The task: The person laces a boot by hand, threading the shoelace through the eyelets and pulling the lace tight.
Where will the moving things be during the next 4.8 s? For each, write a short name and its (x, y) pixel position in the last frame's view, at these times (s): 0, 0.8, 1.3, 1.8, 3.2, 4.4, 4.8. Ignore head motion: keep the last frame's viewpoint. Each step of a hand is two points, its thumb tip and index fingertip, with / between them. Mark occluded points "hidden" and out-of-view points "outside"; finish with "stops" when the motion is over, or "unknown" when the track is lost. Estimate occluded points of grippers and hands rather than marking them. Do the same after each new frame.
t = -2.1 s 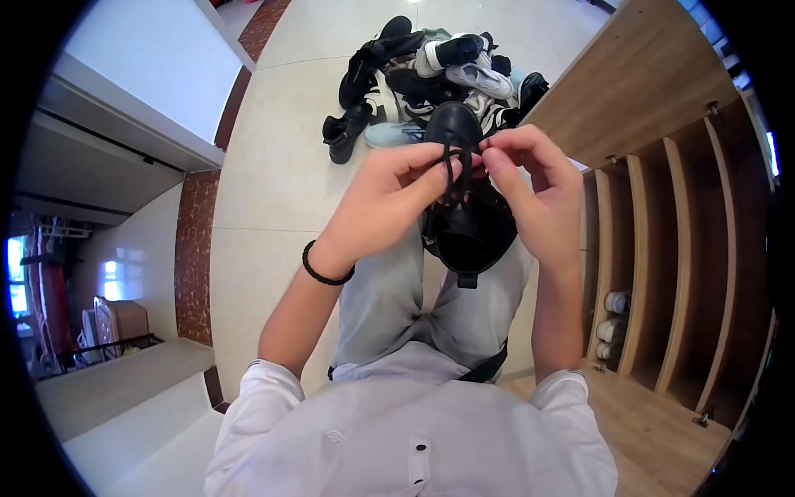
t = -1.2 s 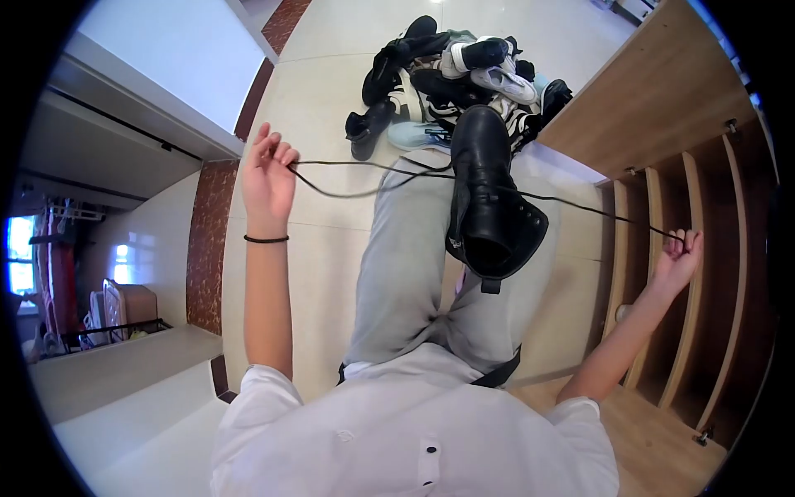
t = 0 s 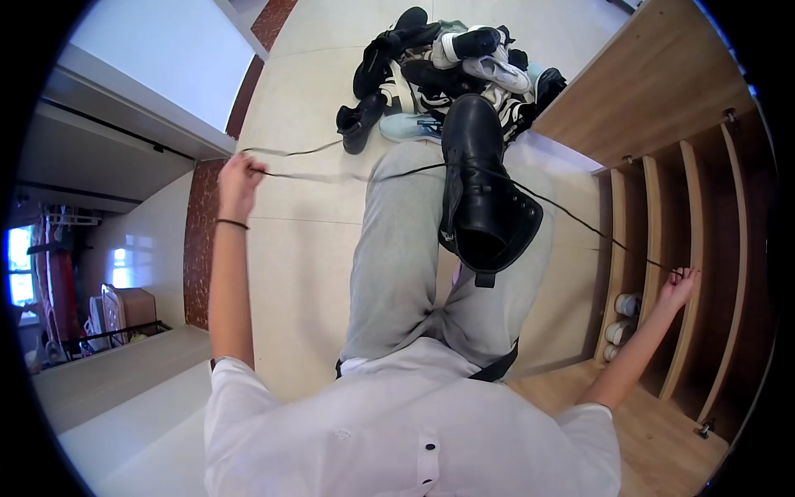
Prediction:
black shoelace: (435, 166) (417, 206) (417, 251) (421, 258) (431, 277) (409, 265) (512, 274)
left hand: (245, 153)/(251, 154) (119, 177)/(120, 165) (96, 203)/(96, 204) (92, 214)/(92, 205) (94, 220)/(91, 210) (136, 109)/(193, 71) (411, 80)/(431, 75)
right hand: (696, 268)/(692, 265) (737, 269)/(733, 269) (731, 272)/(728, 271) (725, 275)/(725, 268) (727, 285)/(728, 283) (569, 267)/(571, 271) (643, 275)/(639, 285)

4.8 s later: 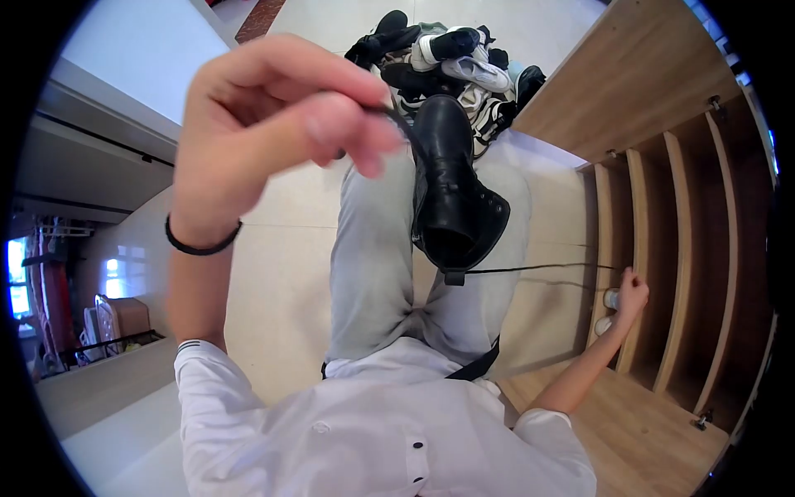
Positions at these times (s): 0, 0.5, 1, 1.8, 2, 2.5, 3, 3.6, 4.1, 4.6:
black shoelace: (484, 271) (584, 275) (531, 234) (429, 146) (418, 145) (416, 147) (417, 149) (395, 142) (394, 147) (384, 152)
left hand: (322, 92)/(351, 83) (390, 326)/(395, 307) (534, 201)/(545, 186) (408, 163)/(411, 150) (400, 163)/(410, 152) (408, 158)/(411, 150) (399, 149)/(412, 145) (377, 139)/(375, 144) (201, 143)/(201, 150) (103, 210)/(100, 216)
right hand: (629, 268)/(625, 278) (654, 290)/(648, 288) (573, 213)/(570, 187) (440, 147)/(442, 143) (431, 149)/(431, 145) (429, 153)/(429, 149) (429, 154)/(429, 149) (457, 150)/(462, 147) (555, 157)/(558, 160) (629, 185)/(634, 193)

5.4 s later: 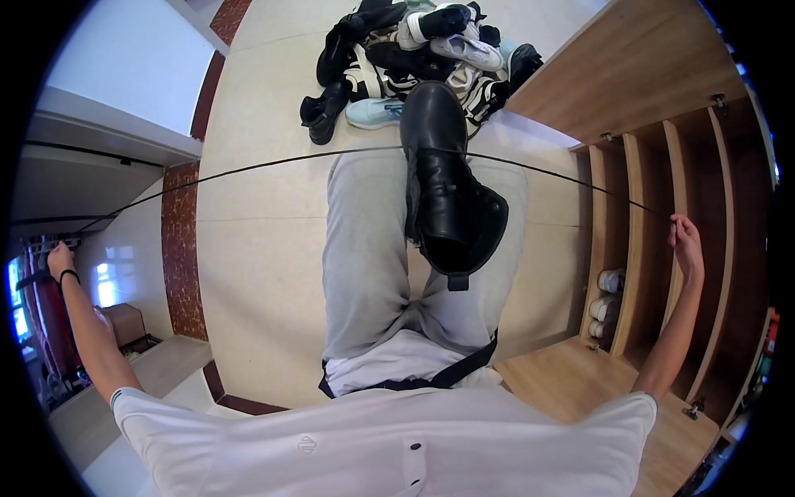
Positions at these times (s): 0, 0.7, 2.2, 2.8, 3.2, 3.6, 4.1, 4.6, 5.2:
black shoelace: (385, 148) (377, 149) (389, 150) (379, 153) (395, 146) (395, 144) (468, 180) (465, 180) (468, 157)
left hand: (61, 237)/(64, 245) (53, 256)/(57, 259) (75, 243)/(75, 239) (74, 140)/(83, 128) (350, 33)/(363, 37) (462, 121)/(469, 119) (452, 133)/(467, 135) (465, 148)/(475, 148) (454, 144)/(458, 147)
right hand: (678, 216)/(671, 218) (675, 209)/(669, 212) (688, 213)/(686, 231) (616, 223)/(616, 222) (500, 196)/(500, 188) (478, 236)/(492, 194) (488, 228)/(492, 194) (490, 224)/(491, 195) (503, 219)/(504, 195)

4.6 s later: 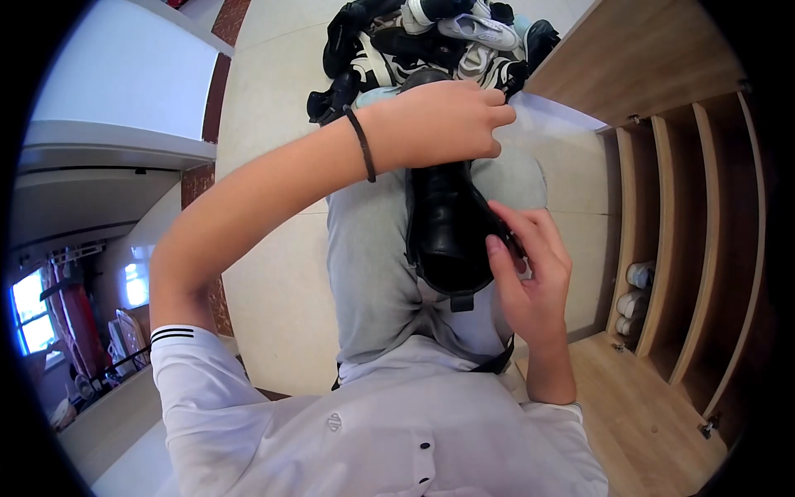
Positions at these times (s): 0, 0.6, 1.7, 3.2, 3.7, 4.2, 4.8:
black shoelace: (470, 184) (472, 156) (471, 176) (462, 339) (476, 397) (466, 494) outside
left hand: (468, 146)/(481, 145) (455, 141)/(461, 145) (456, 159)/(450, 148) outside (448, 389)/(436, 389) (479, 456)/(495, 457) (311, 464)/(344, 413)
right hand: (494, 240)/(494, 206) (512, 231)/(512, 203) (498, 240)/(502, 206) (438, 346)/(445, 322) outside/(459, 474) outside outside

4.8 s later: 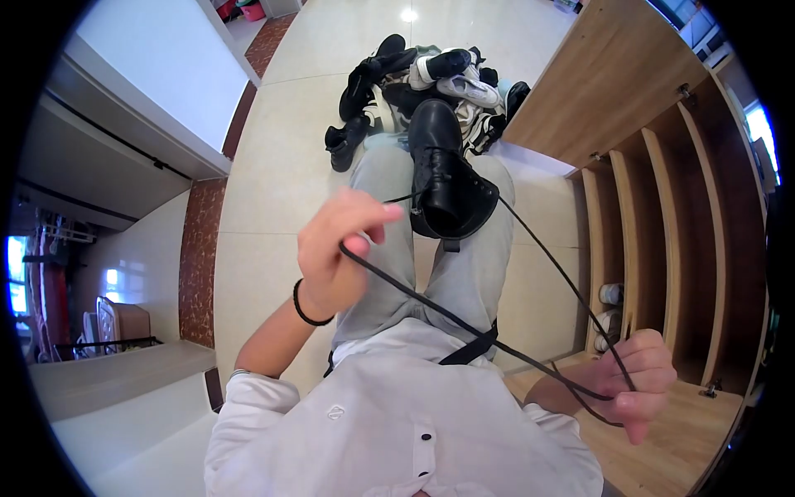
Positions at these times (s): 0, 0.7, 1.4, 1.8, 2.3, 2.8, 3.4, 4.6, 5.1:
black shoelace: (460, 322) (455, 173) (449, 141) (445, 141) (442, 139) (444, 135) (447, 135) (413, 127) (448, 102)
left hand: (363, 240)/(393, 212) (421, 145)/(423, 135) (439, 141)/(440, 134) (434, 135)/(435, 130) (431, 133)/(431, 132) (434, 135)/(433, 132) (435, 138)/(436, 134) (359, 2)/(366, 16) unknown
right hand: (626, 453)/(613, 401) (605, 308)/(577, 287) (463, 149)/(458, 138) (455, 147)/(456, 142) (453, 148)/(456, 143) (454, 144)/(456, 137) (469, 191)/(492, 201) (657, 94)/(650, 143) unknown

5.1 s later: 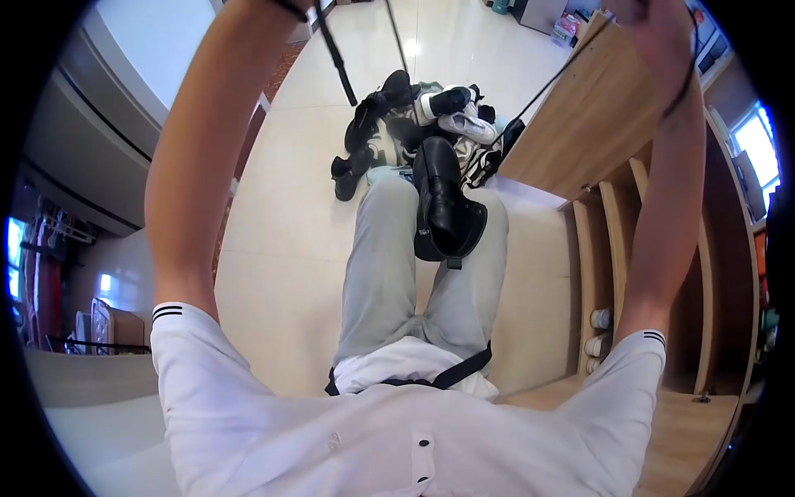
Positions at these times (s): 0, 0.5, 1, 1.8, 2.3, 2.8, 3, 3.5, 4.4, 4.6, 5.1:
black shoelace: (457, 141) (491, 121) (533, 56) (537, 45) (522, 67) (505, 153) (464, 179) (473, 197) (461, 209) (460, 213) (476, 232)

